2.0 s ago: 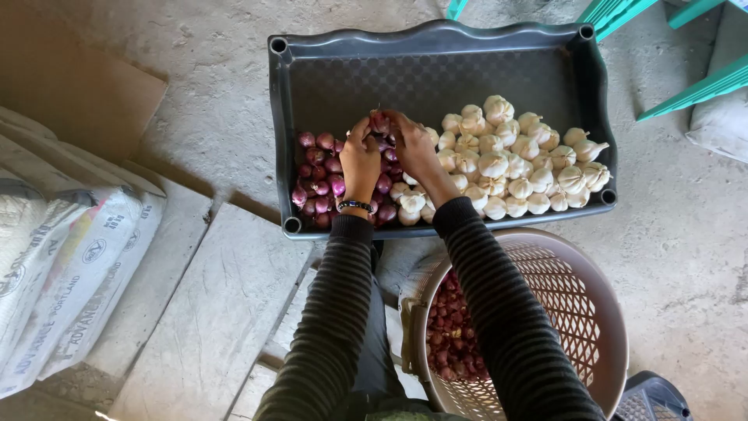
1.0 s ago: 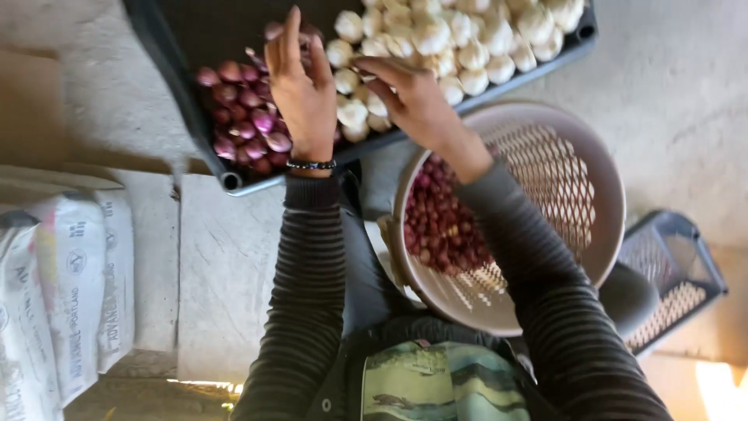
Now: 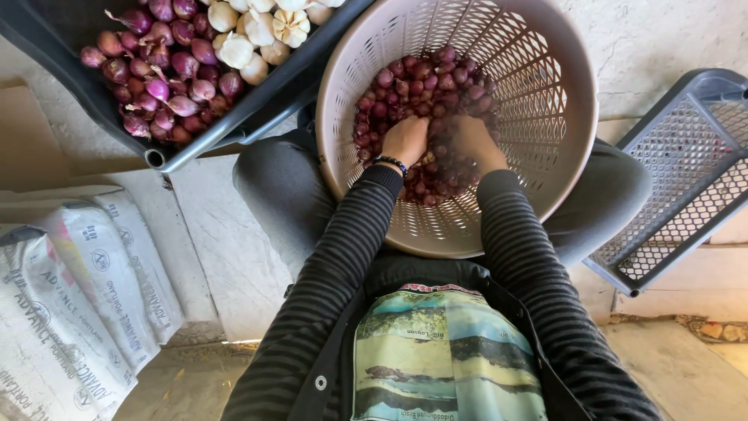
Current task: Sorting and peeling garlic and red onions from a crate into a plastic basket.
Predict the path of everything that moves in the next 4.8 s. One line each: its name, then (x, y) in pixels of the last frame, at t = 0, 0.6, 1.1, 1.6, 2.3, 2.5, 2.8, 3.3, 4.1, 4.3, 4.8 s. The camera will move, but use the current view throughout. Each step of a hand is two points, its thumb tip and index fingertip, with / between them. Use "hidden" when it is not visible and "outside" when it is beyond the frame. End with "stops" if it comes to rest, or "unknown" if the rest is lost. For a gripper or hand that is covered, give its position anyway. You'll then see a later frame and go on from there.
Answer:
round red onion: hidden hidden hidden (434, 100) (420, 137) (422, 136) (420, 139) (423, 147) (364, 127) (295, 115) (184, 91)
left hand: (422, 129)/(424, 126) (426, 131)/(424, 117) (430, 116)/(425, 113) (427, 98)/(432, 88) (427, 146)/(420, 122) (427, 148)/(422, 125) (424, 153)/(421, 124) (426, 162)/(426, 128) (369, 141)/(350, 114) (300, 135)/(273, 110) (178, 100)/(185, 78)
right hand: (452, 131)/(445, 120) (447, 132)/(444, 114) (440, 125)/(435, 117) (451, 108)/(441, 97) (436, 145)/(439, 135) (445, 141)/(447, 134) (454, 135)/(456, 127) (443, 139)/(447, 134) (380, 148)/(380, 116) (315, 134)/(310, 101) (198, 106)/(178, 83)

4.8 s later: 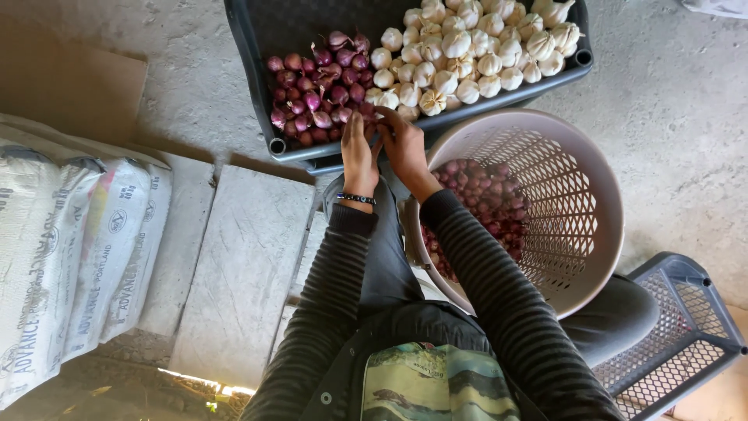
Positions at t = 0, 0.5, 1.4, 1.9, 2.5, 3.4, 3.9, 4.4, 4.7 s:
red onion: hidden hidden hidden hidden hidden hidden (446, 181) (332, 147) (288, 157)
left hand: (356, 116)/(358, 106) (346, 102)/(359, 95) (509, 230)/(504, 226) (467, 242)/(464, 242) (459, 248)/(460, 244) (486, 210)/(480, 200) (445, 191)/(439, 174) (326, 170)/(309, 148) (289, 177)/(269, 159)
right hand: (380, 124)/(379, 105) (377, 113)/(373, 102) (491, 235)/(491, 231) (483, 246)/(479, 243) (473, 251)/(471, 245) (493, 209)/(494, 198) (453, 185)/(448, 176) (333, 153)/(328, 139) (298, 162)/(285, 146)

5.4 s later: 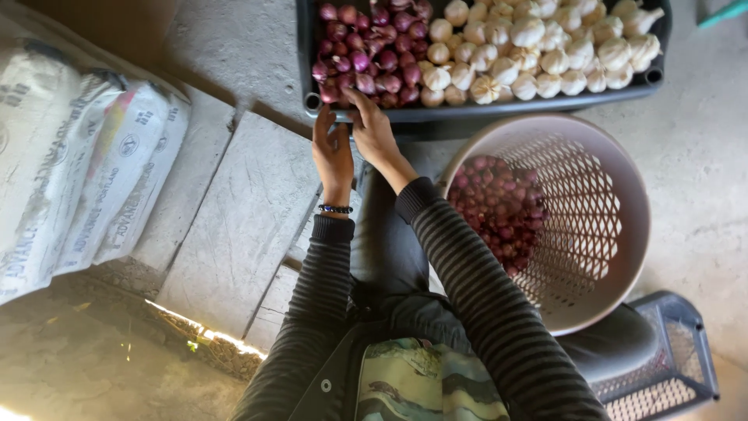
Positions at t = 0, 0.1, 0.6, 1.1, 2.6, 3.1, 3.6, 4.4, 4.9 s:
pointed red onion: hidden hidden hidden hidden hidden (510, 185) (443, 119) (348, 100) (343, 95)
left hand: (340, 127)/(326, 105) (348, 123)/(334, 100) (536, 197)/(543, 178) (470, 210)/(460, 212) (505, 193)/(500, 196) (513, 186)/(511, 180) (443, 134)/(438, 110) (355, 116)/(343, 98) (411, 127)/(398, 95)
right hand: (357, 114)/(346, 87) (361, 105)/(346, 80) (532, 192)/(531, 184) (484, 239)/(481, 235) (517, 210)/(509, 202) (517, 195)/(513, 185) (451, 127)/(451, 116) (372, 124)/(360, 89) (408, 153)/(412, 134)

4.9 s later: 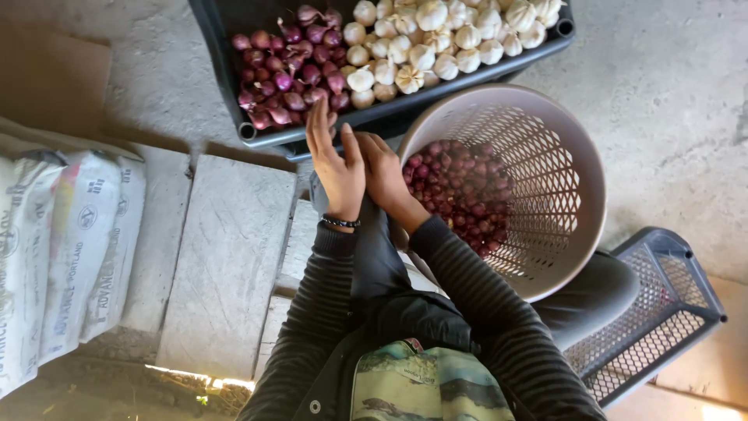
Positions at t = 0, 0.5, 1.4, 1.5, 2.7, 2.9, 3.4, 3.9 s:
left hand: (344, 126)/(322, 97) (426, 95)/(412, 54) (433, 59)/(415, 1) (434, 49)/outside (429, 35)/(432, 6) (426, 62)/(420, 52) (450, 73)/(447, 53) (457, 67)/(448, 44)
right hand: (353, 151)/(352, 133) (453, 104)/(463, 80) (436, 50)/outside (436, 43)/outside (467, 24)/(469, 5) (456, 48)/(461, 34) (461, 57)/(466, 39) (477, 48)/(479, 35)

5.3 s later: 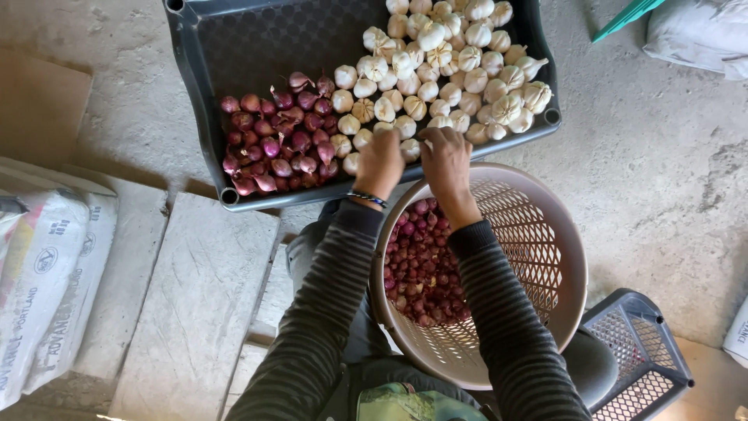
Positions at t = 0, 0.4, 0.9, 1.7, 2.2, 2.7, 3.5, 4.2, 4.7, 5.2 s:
white garlic bulb: hidden hidden (366, 147) (462, 138) hidden hidden hidden hidden hidden hidden
white garlic bulb: hidden hidden hidden (370, 141) (384, 136) (476, 116) hidden hidden hidden hidden
white garlic bulb: hidden hidden hidden hidden hidden (374, 139) hidden hidden (367, 136) (431, 106)
left hand: (399, 146)/(396, 143) (354, 155)/(348, 154) (369, 146)/(365, 150) (442, 138)/(444, 121) (382, 123)/(369, 105) (460, 130)/(467, 110) (394, 110)/(390, 112) (386, 114)/(380, 122) (368, 125)/(363, 134) (424, 119)/(425, 88)
right hand: (422, 141)/(422, 135) (356, 166)/(365, 150) (370, 162)/(378, 148) (460, 143)/(469, 127) (393, 148)/(391, 129) (478, 123)/(485, 104) (400, 124)/(397, 99) (464, 108)/(478, 85) (375, 149)/(373, 130) (435, 104)/(444, 76)

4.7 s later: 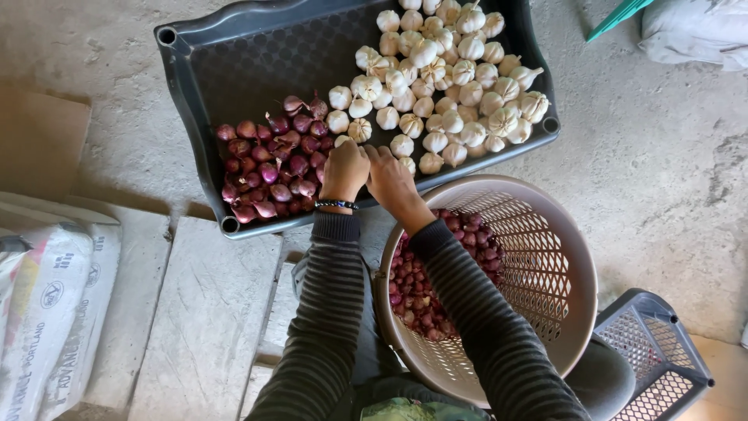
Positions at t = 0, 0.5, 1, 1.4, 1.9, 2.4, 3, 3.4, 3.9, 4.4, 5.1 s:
white garlic bulb: (360, 158) (422, 125) hidden hidden hidden hidden hidden hidden hidden hidden hidden
white garlic bulb: hidden (345, 151) (352, 145) (355, 149) (414, 125) hidden hidden hidden hidden hidden hidden
white garlic bulb: hidden (339, 172) (339, 172) (339, 172) (339, 172) (344, 167) (349, 161) (406, 123) (467, 101) hidden hidden
ridged white garlic bulb: (360, 130) (360, 130) (360, 130) (360, 130) (360, 130) (360, 130) (360, 130) (360, 130) (360, 130) (359, 135) (379, 130)
left hand: (361, 147)/(356, 156) (416, 138)/(415, 107) (349, 130)/(344, 137) (346, 141)/(338, 141) (409, 128)/(410, 110) (335, 142)/(334, 150) (353, 156)/(349, 156) (400, 127)/(399, 110) (455, 124)/(458, 96) (356, 128)/(350, 139) (373, 124)/(365, 122)
right hand: (368, 171)/(365, 152) (426, 123)/(433, 96) (361, 158)/(357, 136) (358, 161)/(355, 138) (416, 138)/(423, 111) (350, 179)/(351, 154) (361, 174)/(356, 153) (407, 134)/(415, 108) (466, 106)/(474, 83) (367, 152)/(362, 128) (379, 142)/(378, 122)

